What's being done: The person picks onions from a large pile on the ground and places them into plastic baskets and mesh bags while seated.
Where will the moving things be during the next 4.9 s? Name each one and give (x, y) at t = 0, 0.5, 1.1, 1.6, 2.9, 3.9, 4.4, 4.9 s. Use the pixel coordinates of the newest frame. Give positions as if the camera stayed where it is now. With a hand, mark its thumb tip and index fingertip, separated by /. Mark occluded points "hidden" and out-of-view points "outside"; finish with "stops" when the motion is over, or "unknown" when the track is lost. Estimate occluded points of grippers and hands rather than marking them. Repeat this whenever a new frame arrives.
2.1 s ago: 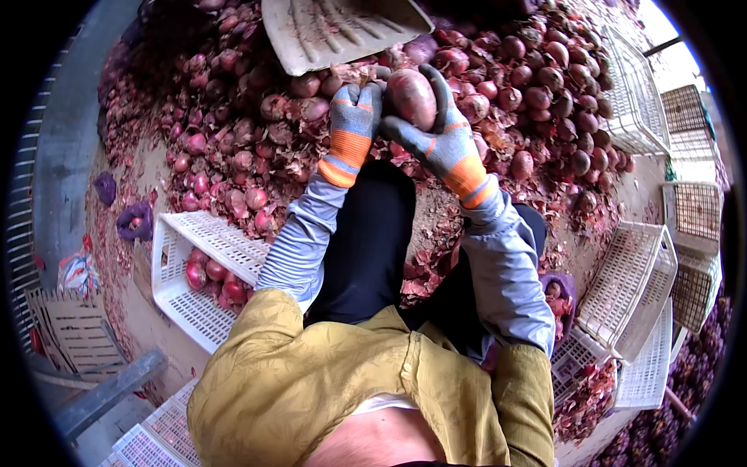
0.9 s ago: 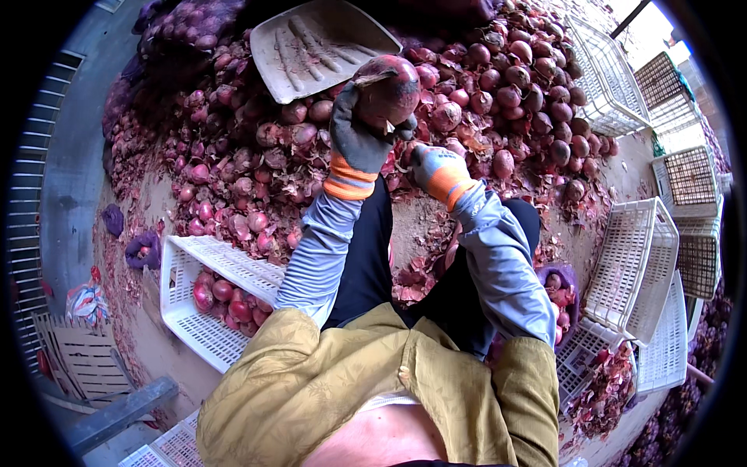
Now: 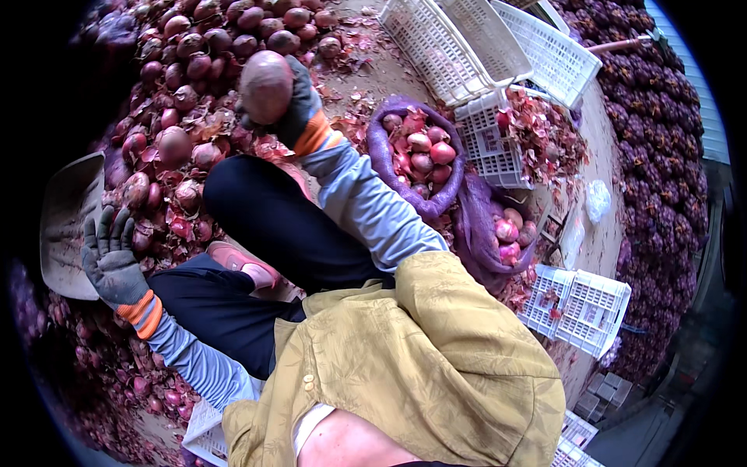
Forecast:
dusty red onion: (266, 86) (484, 212) hidden hidden hidden hidden hidden hidden
large red onion with loose skin: hidden hidden hidden hidden (124, 203) (115, 193) (150, 132) (492, 154)
small red onion: hidden hidden hidden hidden (180, 325) (190, 306) (130, 227) (183, 134)
left hand: (86, 257)/(93, 217) (103, 205)/(120, 174) (84, 273)/(84, 246) (197, 362)/(197, 365) (166, 343)/(162, 347) (233, 286)/(220, 290) (164, 155)/(134, 111) (160, 113)/(164, 90)
right hand: (295, 58)/(253, 69) (497, 207)/(479, 202) (534, 157)/(523, 147) (172, 96)/(168, 86) (136, 198)/(110, 191) (136, 206)/(107, 163) (160, 71)/(134, 101) (515, 140)/(498, 131)

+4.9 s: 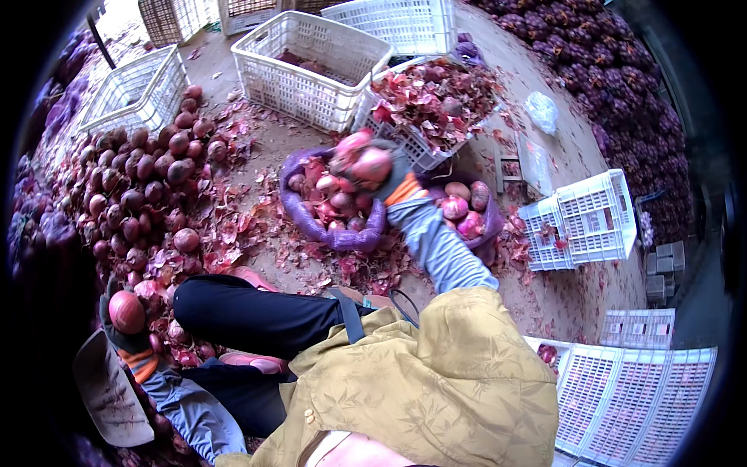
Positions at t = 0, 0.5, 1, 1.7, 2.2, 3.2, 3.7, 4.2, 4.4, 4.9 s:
small red onion: (126, 312) (129, 278) (321, 203) hidden hidden hidden hidden hidden hidden hidden
round pale red onion: (187, 241) (187, 241) (187, 241) (187, 241) (175, 245) (120, 376) (124, 371) (122, 355) (133, 335) (323, 193)
left hand: (112, 298)/(108, 279) (111, 282)/(129, 262) (113, 316)/(115, 295) (147, 373)/(143, 364) (149, 387)/(141, 379) (117, 397)/(108, 359) (121, 393)/(129, 362) (125, 377)/(122, 362) (128, 364)/(125, 349) (125, 368)/(125, 348)
right hand: (376, 136)/(358, 140) (484, 155)/(471, 149) (324, 208)/(330, 192) (198, 244)/(195, 226) (178, 222)/(178, 234) (124, 374)/(97, 348) (109, 334)/(111, 338) (134, 346)/(116, 339) (149, 328)/(137, 328) (333, 182)/(326, 178)

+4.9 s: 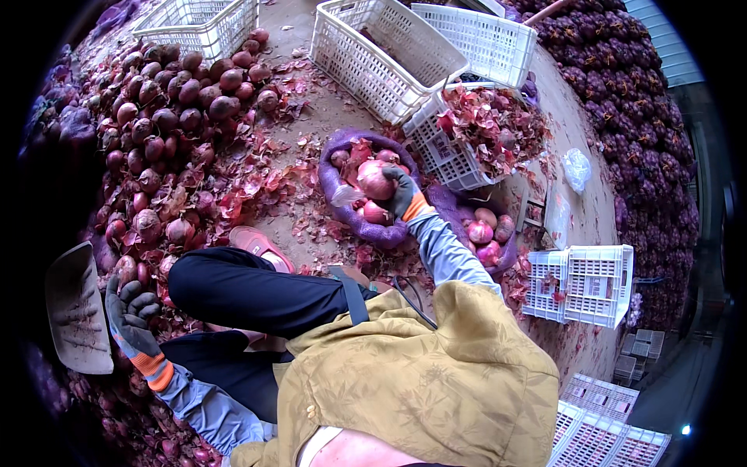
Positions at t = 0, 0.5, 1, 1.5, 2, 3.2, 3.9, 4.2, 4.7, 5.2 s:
round pale red onion: (376, 179) (648, 247) hidden hidden hidden hidden hidden hidden hidden hidden
glossy pink-red onion: hidden hidden hidden hidden hidden (121, 252) (93, 293) (94, 318) (105, 339) (123, 330)
glossy red onion: hidden hidden hidden hidden hidden hidden (173, 254) (173, 254) (173, 230) (133, 207)
left hand: (112, 296)/(117, 274) (131, 263)/(134, 243) (119, 300)/(124, 281) (121, 337)/(120, 324) (117, 328)/(120, 313) (135, 247)/(102, 244) (80, 305)/(93, 272) (76, 330)/(90, 297) (87, 349)/(94, 320) (95, 317)/(96, 302)
right hand: (388, 171)/(380, 165) (631, 242)/(623, 226) (310, 179)/(303, 169) (177, 195)/(170, 181) (247, 225)/(228, 216) (120, 231)/(122, 229) (124, 191)/(128, 194) (251, 178)/(249, 153) (213, 230)/(219, 205) (212, 174)/(210, 162)

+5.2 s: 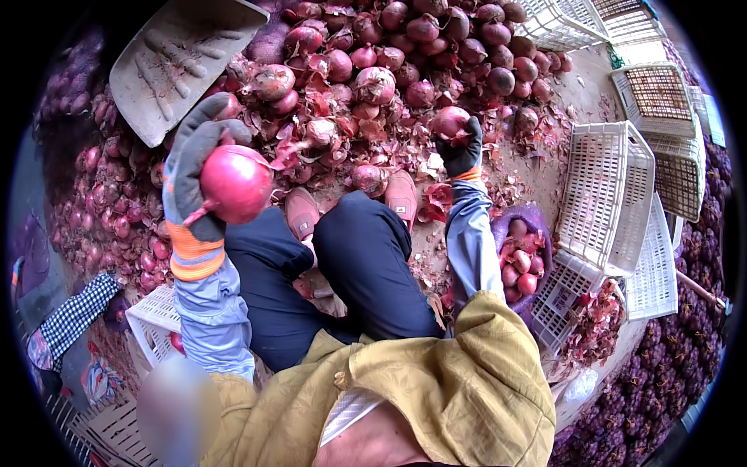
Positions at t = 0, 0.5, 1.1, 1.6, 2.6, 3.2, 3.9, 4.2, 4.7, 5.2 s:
glossy pink-red onion: (236, 183) (280, 197) (229, 207) (232, 185) (196, 212) (227, 197) (207, 242) (193, 231) (202, 240) (202, 227)
glossy red onion: (451, 123) (234, 179) (206, 114) (220, 104) (181, 124) (129, 195) (143, 183) (119, 191) (118, 201) (113, 200)
large red onion: (368, 179) (368, 179) (368, 179) (368, 179) (391, 111) (229, 114) (202, 187) (172, 163) (180, 182) (172, 168)
left hand: (210, 130)/(228, 105) (277, 146)/(289, 91) (159, 146)/(270, 113) (174, 136)/(231, 102) (132, 163)/(206, 105) (145, 184)/(204, 131) (115, 207)/(171, 135) (126, 196)/(181, 143) (154, 214)/(191, 162) (171, 207)/(188, 167)
right hand: (458, 131)/(463, 116) (340, 60)/(333, 51) (352, 138)/(364, 104) (341, 93)/(343, 93) (426, 95)/(399, 87) (277, 108)/(271, 66) (225, 155)/(197, 150) (197, 180)/(196, 83) (207, 101)/(210, 92) (191, 128)/(186, 102)

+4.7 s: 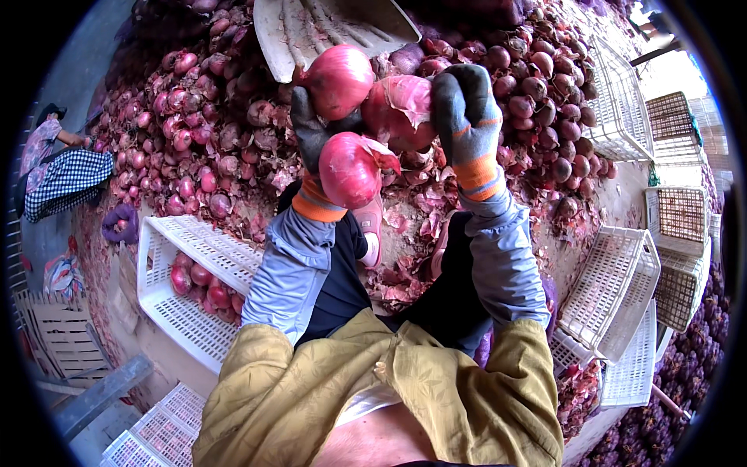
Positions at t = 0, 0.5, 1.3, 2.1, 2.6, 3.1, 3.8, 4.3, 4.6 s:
glossy pink-red onion: (350, 170) (346, 162) (346, 129) (428, 96) (450, 136) (510, 197) (530, 312) (518, 313) (522, 306)
glossy red onion: (340, 82) (330, 78) (349, 72) (452, 68) (479, 107) (557, 150) (563, 303) (529, 323) (531, 323)
large red onion: (402, 112) (389, 99) (419, 106) (492, 441) (484, 435) (505, 435) stops
left hand: (323, 121)/(376, 107) (331, 129)/(361, 110) (328, 100)/(361, 77) (429, 62)/(455, 84) (465, 100)/(477, 106) (533, 176)/(542, 159) (546, 327)/(575, 297) (548, 215)/(556, 176) (504, 159)/(510, 134)
right hand: (447, 79)/(447, 75) (421, 85)/(414, 66) (429, 92)/(436, 74) (491, 439)/(494, 441) (481, 430)/(487, 439) (521, 409)/(535, 410) (560, 314)/(549, 284) (518, 314)/(531, 317) (522, 306)/(535, 311)

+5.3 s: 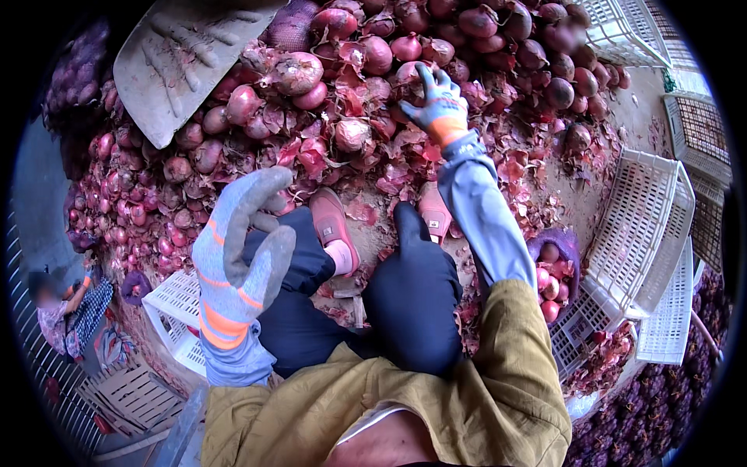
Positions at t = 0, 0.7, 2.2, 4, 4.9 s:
red onion with papery skin: (413, 79) (431, 142) outside hidden hidden
red onion with flaky pale skin: (353, 134) (353, 134) hidden (331, 110) (286, 126)
left hand: (284, 232)/(277, 179) (354, 225)/(338, 162) (345, 211)/(374, 157) (340, 198)/(260, 111) (277, 236)/(180, 143)
right hand: (409, 107)/(425, 67) (475, 117)/(439, 98) (572, 429)/(576, 416) (360, 118)/(346, 105) (331, 163)/(330, 113)

